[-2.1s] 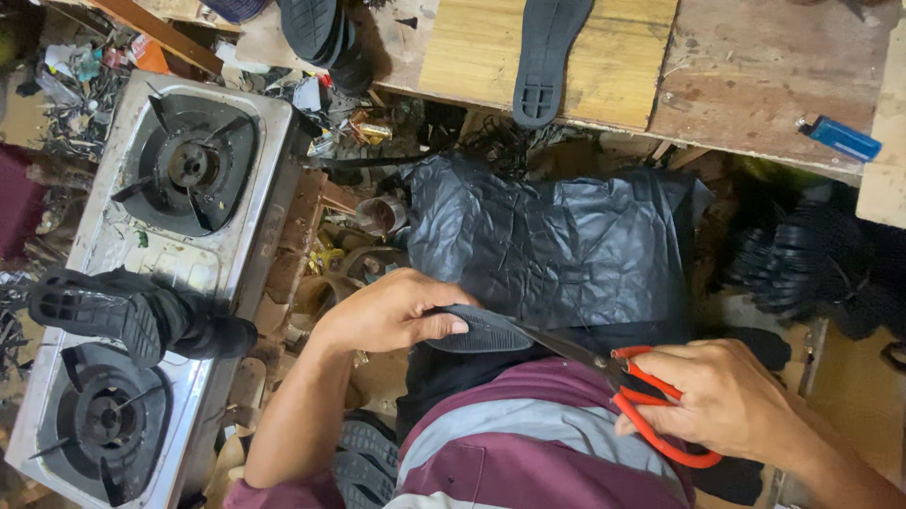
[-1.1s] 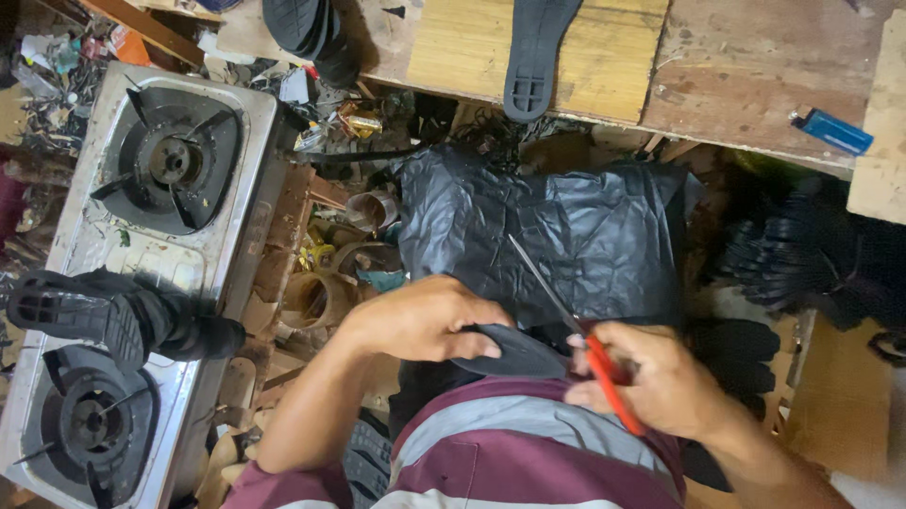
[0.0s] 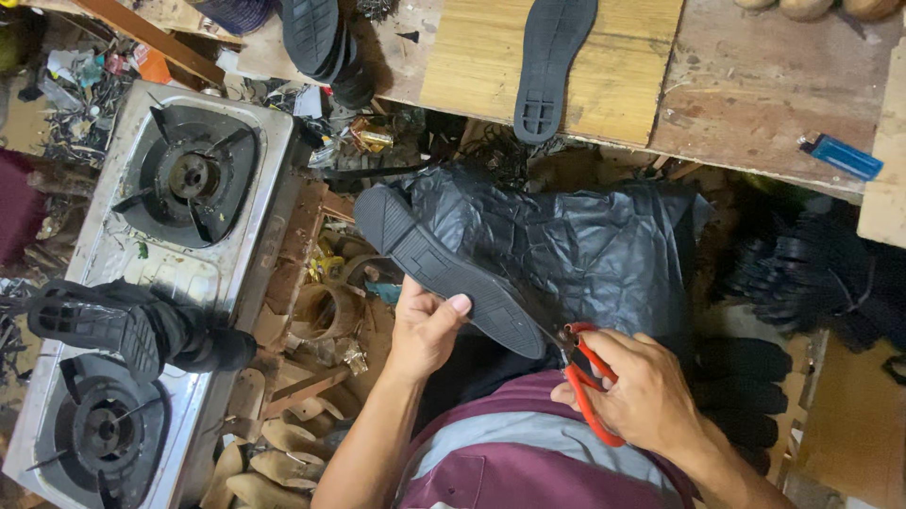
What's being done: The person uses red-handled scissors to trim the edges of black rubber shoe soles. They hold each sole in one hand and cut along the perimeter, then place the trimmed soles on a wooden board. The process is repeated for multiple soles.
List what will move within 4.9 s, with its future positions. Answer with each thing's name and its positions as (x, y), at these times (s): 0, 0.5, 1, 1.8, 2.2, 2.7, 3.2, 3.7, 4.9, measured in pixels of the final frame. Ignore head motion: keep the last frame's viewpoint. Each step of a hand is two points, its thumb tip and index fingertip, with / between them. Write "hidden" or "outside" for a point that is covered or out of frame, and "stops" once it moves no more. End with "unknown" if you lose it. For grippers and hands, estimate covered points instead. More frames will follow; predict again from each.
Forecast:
red-handled scissors: (568, 349) (573, 368) (575, 375) (567, 371) (565, 350) (565, 345) (581, 362) (610, 384) (590, 328)
black rubber shoe sole: (447, 274) (446, 285) (451, 284) (488, 305) (484, 292) (497, 321) (503, 328) (488, 339) (478, 306)
left hand: (465, 301)/(447, 253) (462, 317)/(452, 275) (458, 324)/(456, 277) (490, 318)/(491, 279) (457, 282)/(475, 252) (479, 322)/(499, 292) (485, 330)/(505, 297) (467, 345)/(491, 308) (482, 301)/(483, 244)
right hand: (556, 397)/(576, 343) (568, 422)/(590, 382) (570, 422)/(593, 390) (549, 413)/(566, 403) (549, 392)/(569, 364) (548, 398)/(578, 346) (562, 417)/(601, 380) (609, 440)/(628, 393) (576, 363)/(602, 344)

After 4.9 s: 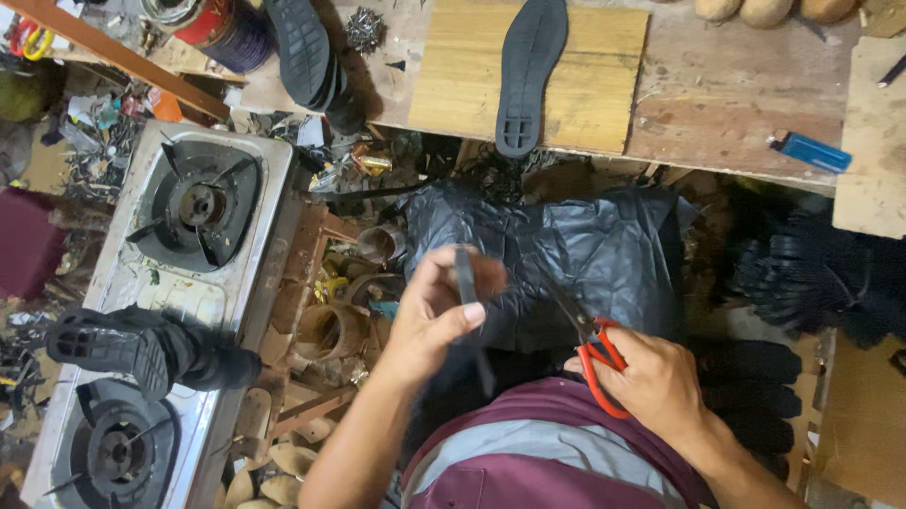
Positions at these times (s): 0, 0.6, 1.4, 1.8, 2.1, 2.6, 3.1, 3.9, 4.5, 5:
red-handled scissors: (586, 332) (573, 339) (566, 336) (564, 336) (566, 336) (566, 335) (568, 336) (572, 331) (621, 321) (608, 286)
black rubber shoe sole: (471, 314) (513, 73) (532, 65) (539, 64) (545, 68) stops
black rubber shoe sole: (300, 42) (300, 42) (300, 42) (300, 42) (300, 42) (300, 42) (300, 42) (273, 28) (403, 307) (518, 308)
left hand: (472, 307)/(473, 254) (548, 130)/(500, 92) (543, 141)/(528, 87) (550, 144)/(535, 88) (555, 143)/(545, 94) (558, 146)/(547, 105) (569, 144)/(547, 103) (323, 62)/(313, 60) (453, 230)/(458, 224) (538, 344)/(552, 321)
right hand: (574, 368)/(599, 348) (569, 360)/(590, 342) (557, 358)/(582, 339) (559, 358)/(581, 333) (562, 356)/(582, 335) (563, 357)/(582, 333) (563, 358)/(581, 335) (559, 351)/(577, 325) (580, 344)/(603, 308) (570, 325)/(586, 294)

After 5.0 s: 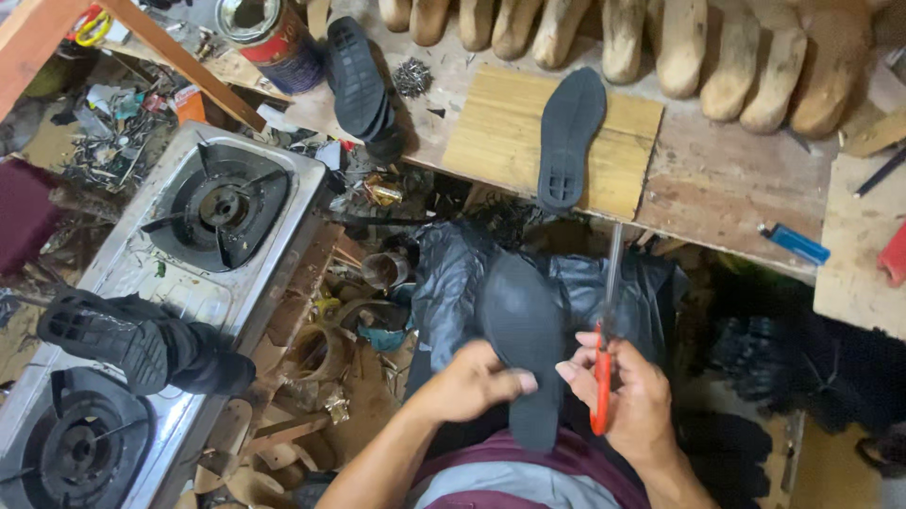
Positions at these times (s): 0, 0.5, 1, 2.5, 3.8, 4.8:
red-handled scissors: (604, 339) (563, 393) (543, 402) (551, 432) (543, 425) (538, 406)
black rubber shoe sole: (525, 346) (418, 291) (425, 309) (448, 329) (478, 341) (482, 357)
left hand: (532, 388)/(547, 366) (439, 312)/(434, 283) (442, 329)/(442, 307) (466, 342)/(469, 312) (491, 359)/(497, 329) (491, 385)/(499, 358)
right hand: (565, 372)/(582, 344) (546, 436)/(571, 411) (525, 448)/(554, 416) (541, 478)/(557, 459) (530, 458)/(540, 452) (518, 445)/(552, 415)

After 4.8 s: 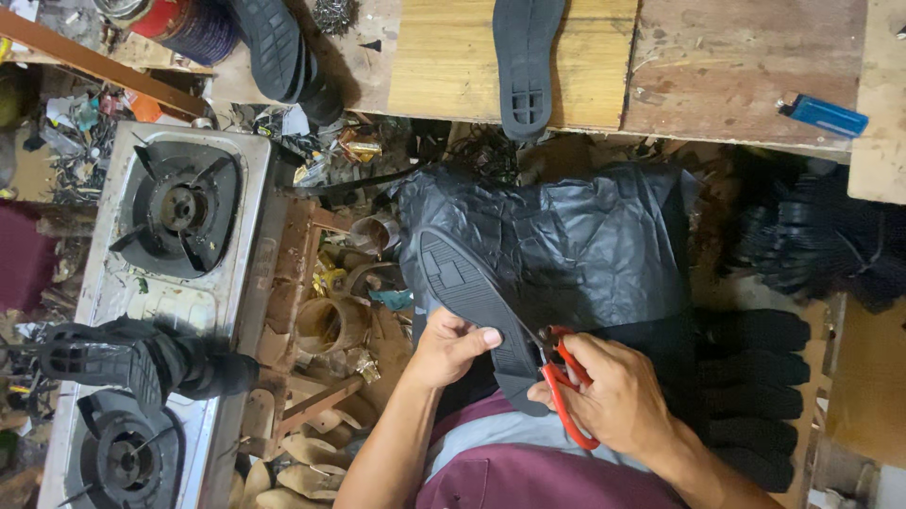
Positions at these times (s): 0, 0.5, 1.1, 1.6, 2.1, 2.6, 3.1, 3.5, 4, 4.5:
red-handled scissors: (546, 351) (552, 348) (555, 348) (559, 348) (569, 352) (558, 340) (588, 364) (607, 382) (588, 380) (603, 385)
black rubber shoe sole: (481, 311) (473, 295) (482, 309) (491, 315) (480, 318) (484, 331) (479, 344) (480, 354) (487, 363) (491, 364)
left hand: (497, 336)/(502, 307) (468, 302)/(457, 263) (469, 313)/(474, 280) (476, 320)/(487, 290) (465, 320)/(477, 292) (468, 329)/(482, 302) (468, 344)/(477, 329) (473, 357)/(474, 339) (479, 368)/(476, 351) (484, 371)/(480, 353)
right hand: (531, 393)/(562, 357) (536, 390)/(566, 356) (538, 399)/(575, 364) (541, 397)/(574, 356) (558, 411)/(585, 373) (551, 402)/(570, 337) (583, 426)/(615, 377) (614, 436)/(637, 395) (591, 446)/(614, 390) (613, 444)/(635, 404)

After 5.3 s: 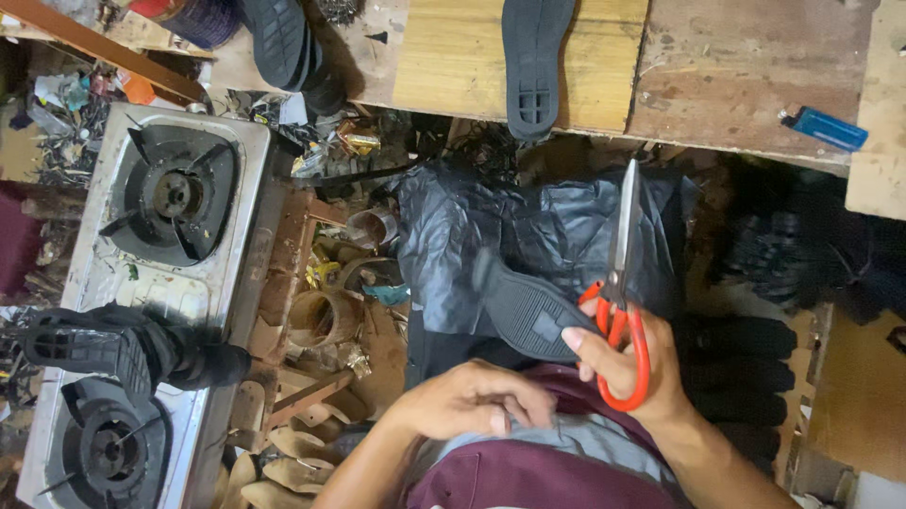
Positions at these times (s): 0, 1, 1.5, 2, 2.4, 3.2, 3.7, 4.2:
red-handled scissors: (616, 290) (571, 364) (567, 357) (566, 362) (569, 374) (565, 377) (576, 373) (578, 370)
black rubber shoe sole: (531, 308) (442, 263) (459, 277) (453, 289) (450, 292) (474, 311) (494, 310) (517, 331)
left hand: (509, 413)/(540, 383) (448, 287)/(420, 235) (467, 308)/(450, 252) (450, 299)/(436, 255) (450, 302)/(440, 259) (472, 308)/(467, 270) (488, 306)/(485, 272) (512, 317)/(510, 281)
right hand: (572, 339)/(580, 316) (570, 414)/(583, 389) (557, 407)/(580, 379) (554, 410)/(579, 372) (564, 421)/(590, 388) (560, 420)/(574, 403) (574, 406)/(589, 407) (570, 388)/(567, 392)

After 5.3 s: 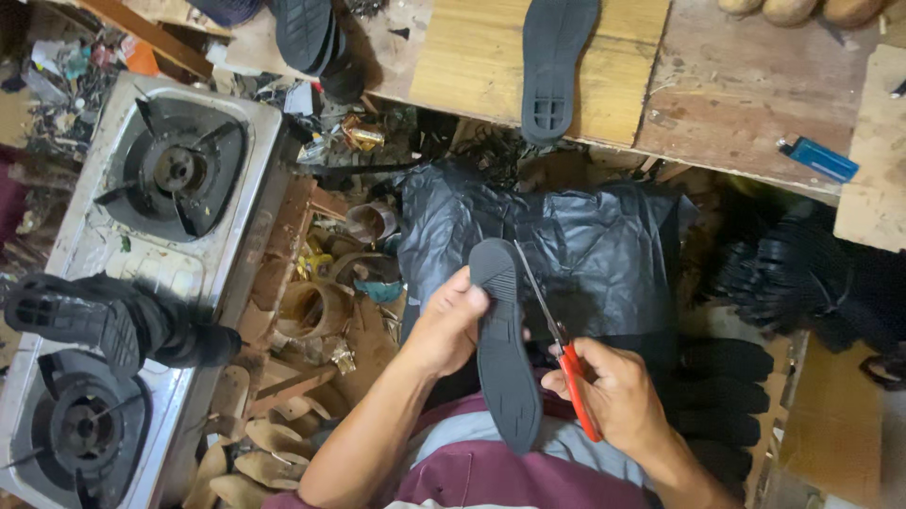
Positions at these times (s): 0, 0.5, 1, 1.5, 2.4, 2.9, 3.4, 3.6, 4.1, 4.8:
red-handled scissors: (562, 344) (533, 316) (565, 355) (595, 365) (563, 334) (576, 314) (596, 335) (606, 341) (611, 354) (598, 332)
black rubber shoe sole: (503, 339) (497, 326) (478, 317) (490, 325) (475, 320) (465, 335) (453, 377) (446, 389) (446, 408) (452, 246)
left hand: (483, 293)/(504, 271) (467, 289)/(488, 267) (460, 313)/(474, 284) (470, 331)/(490, 302) (470, 285)/(483, 265) (450, 262)/(501, 277) (468, 303)/(513, 321) (466, 315)/(517, 319) (474, 338)/(515, 357) (445, 240)/(422, 159)
right hand: (548, 375)/(558, 358) (508, 371)/(544, 314) (541, 408)/(585, 372) (579, 419)/(609, 365) (552, 375)/(578, 345) (568, 353)/(603, 319) (601, 380)/(622, 330) (614, 389)/(633, 337) (622, 399)/(629, 356) (586, 366)/(605, 340)

